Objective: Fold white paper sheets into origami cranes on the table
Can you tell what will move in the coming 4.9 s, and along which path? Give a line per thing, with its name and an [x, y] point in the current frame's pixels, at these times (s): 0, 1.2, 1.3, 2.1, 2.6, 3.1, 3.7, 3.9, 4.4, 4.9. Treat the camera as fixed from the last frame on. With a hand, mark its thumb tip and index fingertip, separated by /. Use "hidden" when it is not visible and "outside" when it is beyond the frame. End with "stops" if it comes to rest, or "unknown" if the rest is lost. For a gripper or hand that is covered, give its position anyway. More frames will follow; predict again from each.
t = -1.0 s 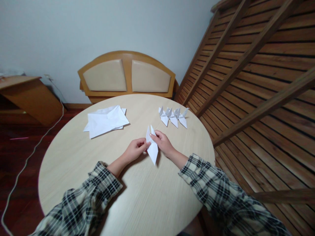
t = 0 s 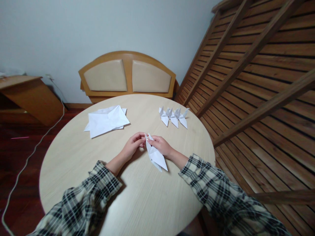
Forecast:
left hand: [147, 140]/[148, 137] [147, 141]/[145, 140] [147, 141]/[145, 140] [147, 140]/[146, 138] [147, 139]/[146, 139] [147, 139]/[146, 140] [146, 139]/[146, 140] [147, 139]/[146, 139] [146, 137]/[145, 146] [146, 137]/[145, 143]
right hand: [145, 141]/[144, 145] [145, 141]/[146, 145] [145, 141]/[146, 144] [147, 137]/[148, 141] stops

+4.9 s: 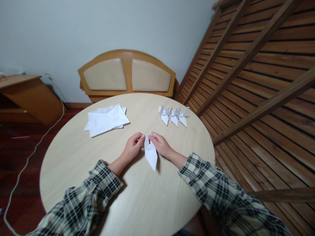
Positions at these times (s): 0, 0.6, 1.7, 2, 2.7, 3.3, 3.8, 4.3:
white origami crane: [150, 150] [150, 151] [150, 147] [150, 148] [152, 151] [146, 141] [150, 135] [144, 135]
left hand: [146, 136]/[145, 142] [145, 136]/[144, 140] [151, 142]/[149, 146] [152, 144]/[148, 148] [153, 146]/[147, 151] [145, 135]/[143, 139] [146, 136]/[144, 143] [141, 131]/[140, 139]
right hand: [148, 135]/[150, 141] [144, 142]/[146, 143] [148, 136]/[150, 136] [153, 131]/[153, 134] [159, 126]/[158, 134] [148, 136]/[150, 139] [153, 130]/[156, 134] [153, 131]/[149, 135]

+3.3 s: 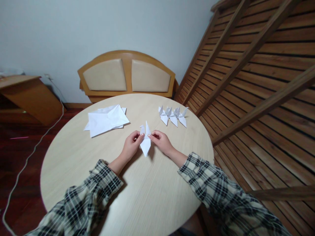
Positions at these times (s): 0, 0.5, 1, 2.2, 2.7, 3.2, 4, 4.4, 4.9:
white origami crane: [146, 140] [149, 134] [144, 134] [146, 137] stops
right hand: [148, 136]/[150, 139] [153, 130]/[155, 134] [153, 131]/[149, 135] [149, 132]/[150, 140] [152, 129]/[152, 137] [153, 129]/[153, 138] [156, 127]/[156, 137] [157, 126]/[156, 136] [154, 128]/[155, 138]

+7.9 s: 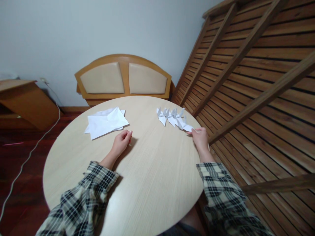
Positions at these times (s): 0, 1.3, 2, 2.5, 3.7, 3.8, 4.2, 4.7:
creased white paper sheet: [108, 123] [108, 123] [108, 122] [107, 120] [134, 128] [133, 129] [134, 131] [139, 130]
left hand: [132, 132]/[130, 140] [125, 129]/[124, 134] [113, 130]/[114, 125] [109, 127]/[111, 123] [143, 137]/[145, 136] [145, 138]/[147, 137] [149, 140]/[152, 141] [128, 129]/[127, 122]
right hand: [192, 129]/[194, 129] [158, 123]/[163, 129] [151, 128]/[155, 135] [151, 129]/[155, 135] [149, 130]/[149, 137] [148, 130]/[150, 138] [149, 133]/[154, 138] [153, 130]/[153, 132]

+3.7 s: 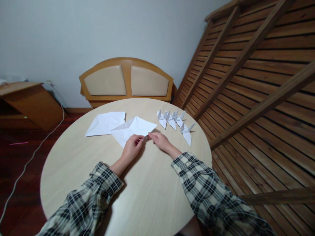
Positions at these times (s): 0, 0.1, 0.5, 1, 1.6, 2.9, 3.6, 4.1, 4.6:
creased white paper sheet: [133, 131] [132, 132] [133, 134] [138, 133] [142, 133] [143, 131] [143, 131] [142, 138] [142, 138]
left hand: [142, 140]/[145, 139] [144, 141]/[146, 140] [148, 143]/[151, 144] [127, 131]/[126, 124] [128, 134]/[125, 138] [129, 135]/[129, 135] [127, 134]/[128, 131] [125, 135]/[126, 135] [126, 134]/[126, 134]
right hand: [148, 133]/[148, 140] [148, 133]/[150, 141] [149, 136]/[153, 141] [152, 133]/[153, 135] [157, 131]/[159, 134] [159, 131]/[158, 129] [160, 131]/[158, 127] [162, 131]/[159, 128] [162, 127]/[158, 129]

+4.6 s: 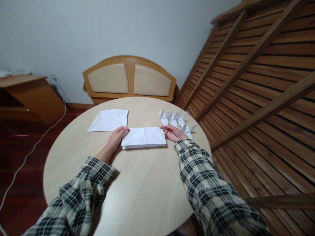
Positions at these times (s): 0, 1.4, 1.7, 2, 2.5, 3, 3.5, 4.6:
creased white paper sheet: [144, 136] [144, 136] [145, 137] [145, 137] [144, 145] [145, 146] [145, 139] [148, 137]
left hand: [129, 131]/[129, 131] [128, 129]/[129, 131] [126, 129]/[127, 134] [116, 124]/[119, 125] [142, 136]/[141, 139] [140, 137]/[138, 140] [139, 132]/[136, 135] [135, 132]/[134, 135]
right hand: [164, 126]/[160, 128] [159, 128]/[162, 134] [159, 129]/[160, 133] [159, 129]/[160, 132] [155, 134]/[155, 136] [156, 132]/[156, 134] [158, 129]/[158, 133] [163, 124]/[161, 129]

